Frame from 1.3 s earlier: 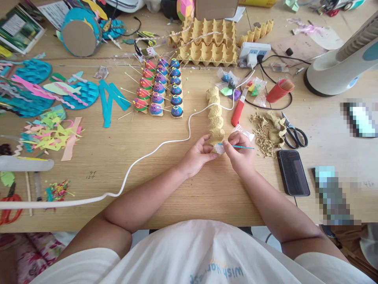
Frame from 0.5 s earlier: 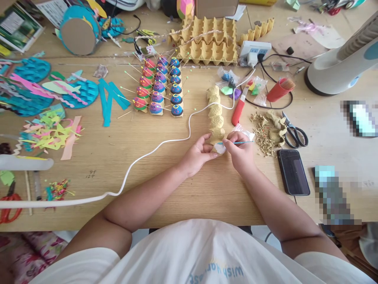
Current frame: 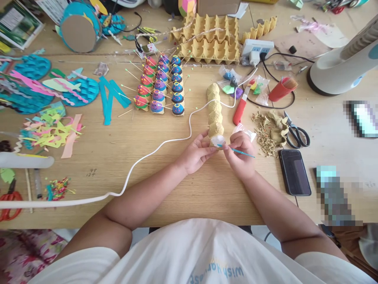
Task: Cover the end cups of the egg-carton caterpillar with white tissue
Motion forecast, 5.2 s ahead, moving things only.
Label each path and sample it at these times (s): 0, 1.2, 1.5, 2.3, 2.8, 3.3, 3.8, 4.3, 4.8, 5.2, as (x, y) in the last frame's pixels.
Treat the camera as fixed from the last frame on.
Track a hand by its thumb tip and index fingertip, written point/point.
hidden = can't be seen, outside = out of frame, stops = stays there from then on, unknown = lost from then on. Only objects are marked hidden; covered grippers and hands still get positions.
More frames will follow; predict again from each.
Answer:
thin blue craft tool: (237, 151) (238, 146) (238, 143) (236, 142) stops
left hand: (219, 145)/(216, 126) (213, 141)/(210, 119) (214, 142)/(212, 122) (217, 145)/(216, 124) (216, 143)/(214, 122) (216, 143)/(214, 120) (215, 135)/(211, 119) (213, 133)/(211, 120) (214, 134)/(210, 119) (212, 132)/(211, 119)
right hand: (224, 140)/(231, 146) (228, 130)/(224, 141) (225, 131)/(223, 137) (224, 131)/(224, 137) (226, 131)/(223, 138) (223, 132)/(223, 138) (221, 134)/(221, 139) (222, 134)/(221, 139) (220, 135)/(221, 142) (222, 132)/(221, 139)

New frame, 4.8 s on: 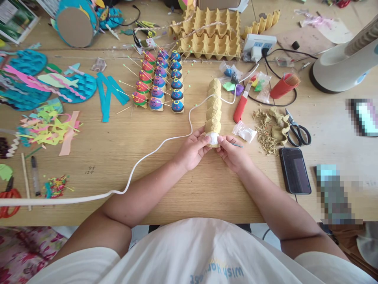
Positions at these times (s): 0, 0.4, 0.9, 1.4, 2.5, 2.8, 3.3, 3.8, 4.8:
yellow egg-carton strip with white tip: (214, 112) (215, 112) (214, 112) (214, 111) (214, 112) (214, 112) (217, 110) (222, 109) (222, 106)
left hand: (214, 132)/(210, 116) (211, 129)/(211, 117) (214, 133)/(210, 118) (213, 131)/(212, 116) (213, 131)/(210, 115) (211, 131)/(212, 116) (212, 133)/(212, 119) (211, 133)/(214, 125) (215, 139)/(214, 128)

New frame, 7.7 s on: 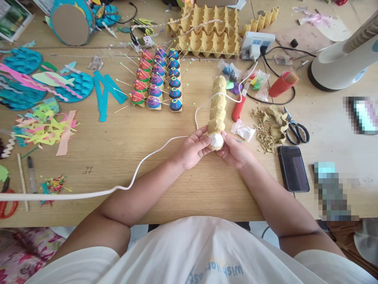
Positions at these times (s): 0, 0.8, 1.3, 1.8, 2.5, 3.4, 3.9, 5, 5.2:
right hand: (221, 126)/(219, 134) (221, 124)/(218, 133) (223, 129)/(220, 134) (224, 131)/(220, 134) (222, 130)/(217, 134) (221, 133)/(219, 136) (221, 133)/(218, 136) (216, 135)/(217, 138) (216, 135)/(217, 138)

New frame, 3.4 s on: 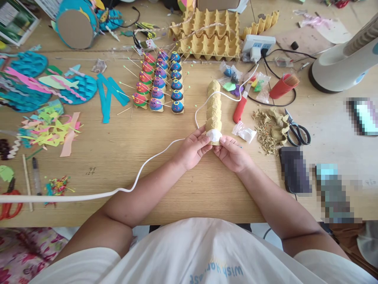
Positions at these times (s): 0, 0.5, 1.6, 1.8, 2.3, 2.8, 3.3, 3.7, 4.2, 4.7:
right hand: (222, 135)/(221, 138) (222, 135)/(220, 137) (218, 137)/(218, 140) (218, 137)/(218, 140) (217, 139)/(218, 139) (218, 138)/(219, 142) (221, 135)/(219, 141) (215, 141)/(219, 141) stops

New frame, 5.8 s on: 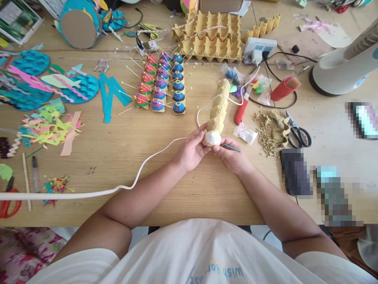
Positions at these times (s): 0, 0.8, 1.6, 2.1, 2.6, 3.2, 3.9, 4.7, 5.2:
left hand: (207, 127)/(210, 119) (211, 136)/(211, 116) (210, 137)/(210, 119) (209, 136)/(209, 121) (213, 136)/(209, 117) (214, 137)/(209, 117) (209, 138)/(208, 123) (213, 133)/(209, 121) (212, 132)/(209, 121)
right hand: (215, 144)/(218, 143) (223, 141)/(220, 138) (218, 143)/(218, 140) (217, 143)/(218, 140) (219, 138)/(219, 138) (219, 139)/(219, 139) (216, 142)/(218, 140) (219, 140)/(220, 139) (219, 140)/(220, 139)

